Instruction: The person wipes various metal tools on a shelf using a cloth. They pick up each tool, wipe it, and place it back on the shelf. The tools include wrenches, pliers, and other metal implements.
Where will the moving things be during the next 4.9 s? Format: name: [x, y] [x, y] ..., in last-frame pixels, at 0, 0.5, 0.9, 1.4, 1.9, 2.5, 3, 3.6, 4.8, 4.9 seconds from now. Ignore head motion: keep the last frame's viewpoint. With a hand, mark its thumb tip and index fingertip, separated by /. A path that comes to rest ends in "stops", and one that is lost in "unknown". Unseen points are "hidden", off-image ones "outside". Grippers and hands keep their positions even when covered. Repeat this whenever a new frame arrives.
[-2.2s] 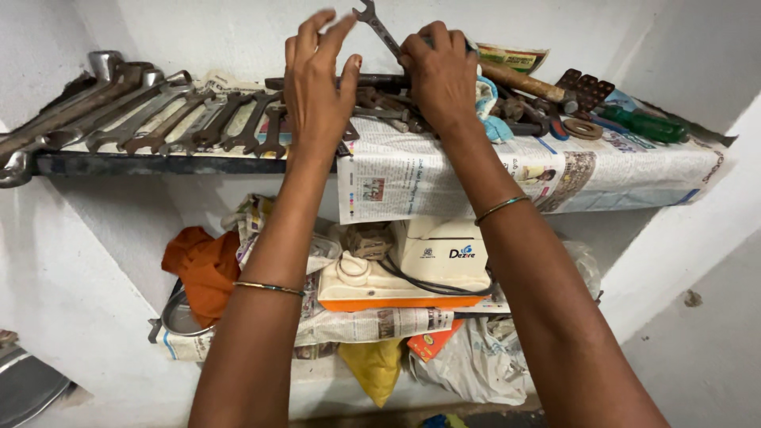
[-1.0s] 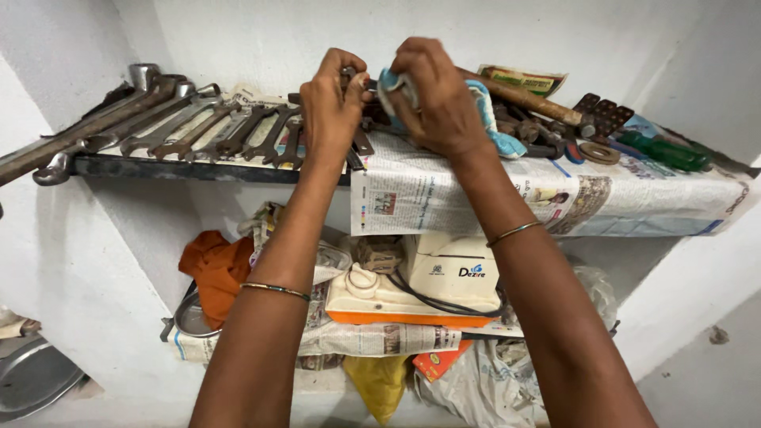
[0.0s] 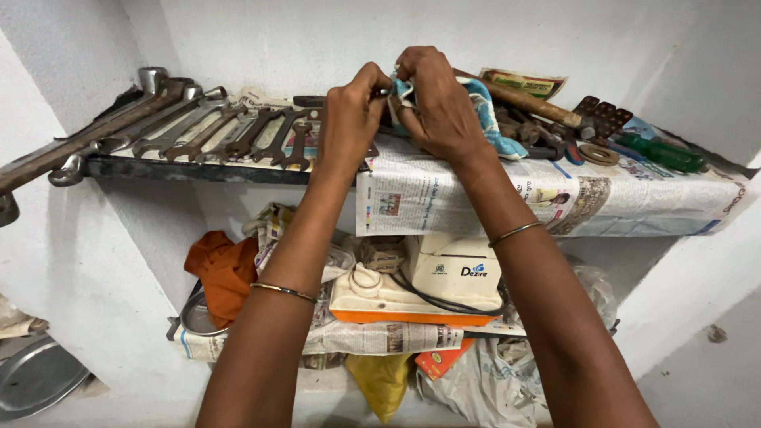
blue and white cloth: [482, 111] [492, 120] [491, 122] [495, 123] [497, 123] [490, 119] [493, 127] stops
small open-ended wrench: [384, 92] [399, 92] [395, 87] [408, 79] [408, 82] [399, 77] [401, 62] [269, 44] hidden hidden
left hand: [383, 96]/[384, 84] [393, 99]/[389, 96] [382, 93]/[378, 85] [386, 96]/[389, 88] [398, 89]/[383, 101] [393, 85]/[385, 94] [397, 75]/[393, 54] [271, 57]/[261, 74] [301, 124]/[292, 107] [300, 125]/[291, 108]
right hand: [403, 99]/[408, 73] [416, 101]/[416, 73] [413, 95]/[411, 76] [430, 78]/[426, 59] [430, 78]/[424, 66] [423, 66]/[416, 64] [428, 87]/[422, 74] [428, 94]/[423, 79] stops

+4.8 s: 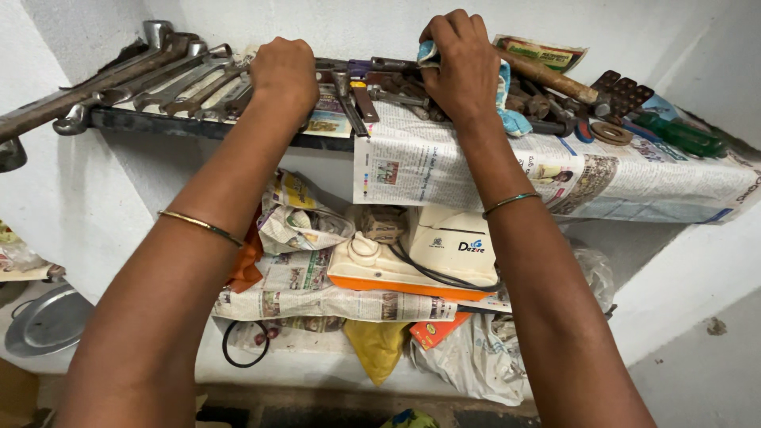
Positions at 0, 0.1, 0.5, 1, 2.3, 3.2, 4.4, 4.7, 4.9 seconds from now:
blue and white cloth: [504, 93] [504, 93] [502, 92] [501, 90] [512, 91] [414, 41] [555, 24] [558, 25] [544, 37]
left hand: [300, 86]/[291, 67] [299, 86]/[290, 69] [298, 81]/[281, 76] [293, 139]/[296, 118] [423, 79]/[427, 71] [390, 72]/[401, 36] [415, 72]/[423, 70] [419, 89]/[429, 90] [426, 64]/[440, 62]
right hand: [432, 59]/[429, 39] [431, 58]/[428, 39] [430, 58]/[426, 37] [431, 59]/[425, 38] [461, 35]/[453, 31] [411, 84]/[413, 30] [552, 42]/[551, 28] [547, 48]/[549, 30] [535, 52]/[544, 33]

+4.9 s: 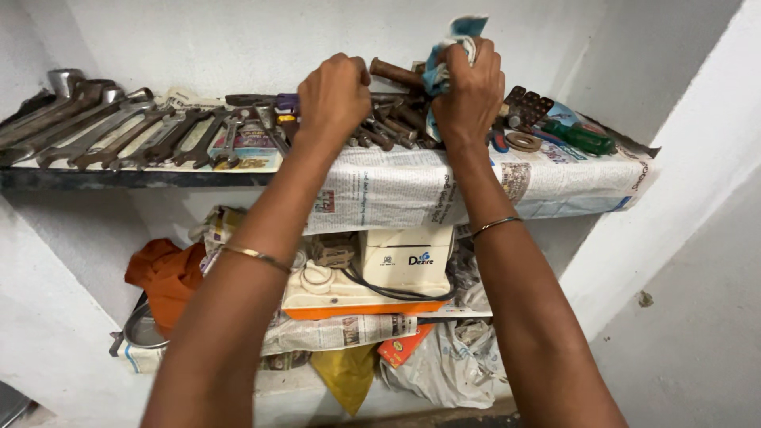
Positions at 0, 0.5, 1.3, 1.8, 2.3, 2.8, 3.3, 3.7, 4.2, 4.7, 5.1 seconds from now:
blue and white cloth: [447, 62] [437, 70] [432, 77] [434, 74] [433, 76] [435, 74] [409, 74] [342, 88] [354, 88] [362, 84] [372, 86]
shiny ring spanner: [275, 132] [275, 132] hidden hidden hidden [335, 87] [335, 77] [333, 81] [330, 87] [340, 95] [348, 81]
left hand: [345, 92]/[359, 89] [360, 97]/[353, 99] [305, 144]/[264, 134] [289, 141]/[270, 135] [279, 115]/[258, 101] [321, 97]/[322, 87] [334, 95]/[323, 66] [336, 91]/[310, 32] [341, 102]/[323, 42] [347, 103]/[335, 49] [352, 89]/[350, 68]
right hand: [443, 76]/[446, 58] [441, 81]/[448, 59] [438, 88]/[441, 62] [438, 85]/[443, 62] [437, 85]/[442, 62] [439, 86]/[442, 62] [391, 81]/[427, 45] [355, 109]/[336, 73] [361, 100]/[354, 72] [373, 98]/[356, 63] [381, 92]/[373, 65]

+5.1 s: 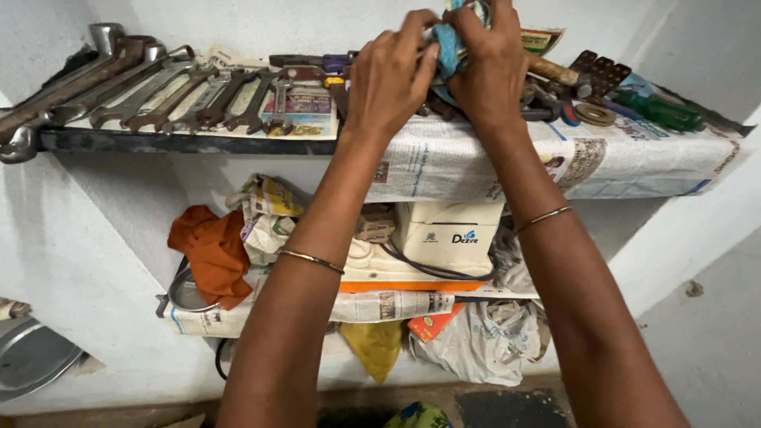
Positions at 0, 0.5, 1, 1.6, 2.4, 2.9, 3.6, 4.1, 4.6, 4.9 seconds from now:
blue and white cloth: [448, 45] [456, 46] [456, 42] [433, 59] [433, 57] [430, 54] [441, 52] [441, 38] [441, 35] [437, 33]
shiny ring spanner: [426, 38] [432, 43] [430, 46] [420, 27] [419, 24] [420, 21] [421, 35] [415, 39] stops
left hand: [427, 48]/[428, 23] [423, 45]/[418, 62] [422, 47]/[412, 60] [405, 50]/[397, 41] [404, 40]/[397, 34] [405, 40]/[399, 31] [419, 46]/[411, 48] [406, 58]/[404, 44] [408, 52]/[405, 42] [404, 52]/[404, 36]
right hand: [457, 53]/[454, 20] [464, 51]/[472, 18] [470, 48]/[476, 12] [439, 66]/[431, 32] [438, 71]/[429, 27] [446, 71]/[433, 1] [452, 60]/[451, 16] [431, 46]/[458, 9] [448, 44]/[448, 16] [447, 47]/[441, 11]

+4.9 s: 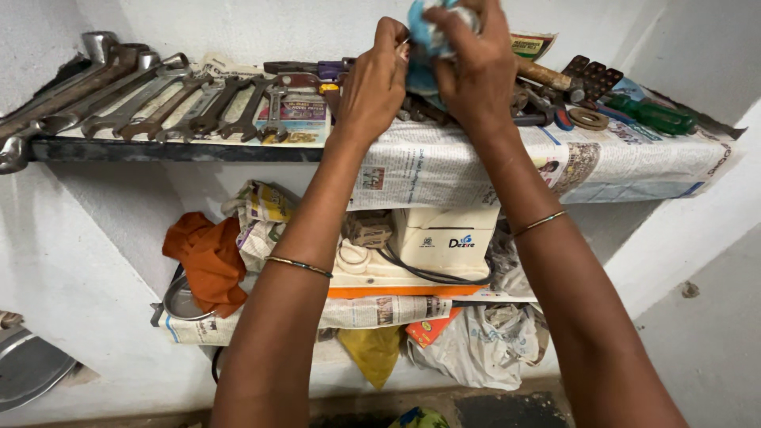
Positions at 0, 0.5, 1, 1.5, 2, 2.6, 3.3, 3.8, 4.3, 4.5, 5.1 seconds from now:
blue and white cloth: [430, 38] [435, 53] [432, 53] [427, 62] [432, 62] [430, 54] [441, 49] [439, 54] [431, 55] [421, 56] [421, 60]
shiny ring spanner: [405, 43] [418, 43] [413, 44] [408, 40] [403, 36] [412, 46] [422, 49] [414, 30] [398, 29] [399, 46] [402, 43]
left hand: [398, 56]/[398, 41] [407, 37]/[401, 45] [408, 41]/[405, 61] [407, 42]/[401, 60] [380, 38]/[378, 56] [397, 40]/[393, 62] [411, 48]/[410, 73] [410, 46]/[405, 46] [389, 50]/[387, 36] [389, 61]/[395, 42] [394, 58]/[398, 34]
right hand: [441, 52]/[434, 16] [457, 55]/[439, 26] [447, 51]/[434, 35] [442, 64]/[428, 44] [458, 45]/[468, 21] [440, 59]/[442, 27] [441, 39]/[447, 29] [451, 50]/[456, 25] [443, 55]/[451, 28] [423, 63]/[417, 47] [435, 58]/[423, 31]

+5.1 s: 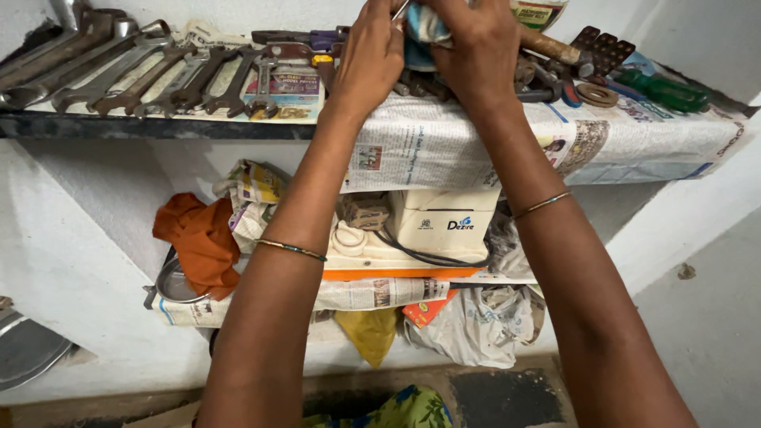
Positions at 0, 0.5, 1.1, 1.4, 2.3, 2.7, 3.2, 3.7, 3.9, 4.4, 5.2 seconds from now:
blue and white cloth: [423, 29] [422, 30] [438, 18] [436, 19] [445, 9] [428, 28] [433, 24] [449, 17] outside [445, 24] [427, 30]
shiny ring spanner: [402, 10] [398, 19] [418, 17] [400, 18] [414, 15] outside [412, 1] outside outside [429, 1] outside
left hand: [394, 27]/outside [396, 28]/[397, 6] [408, 17]/[406, 48] [405, 18]/[396, 23] [412, 25]/[404, 33] [392, 19]/[382, 26] [413, 6]/[401, 11] [436, 14]/[416, 31] [437, 20]/[414, 42] [435, 17]/[408, 41] outside
right hand: [439, 27]/outside [433, 38]/[415, 6] [457, 24]/outside [433, 24]/[428, 8] [455, 12]/outside [438, 29]/outside [439, 30]/outside [446, 13]/outside [450, 22]/outside [441, 24]/outside [441, 25]/outside

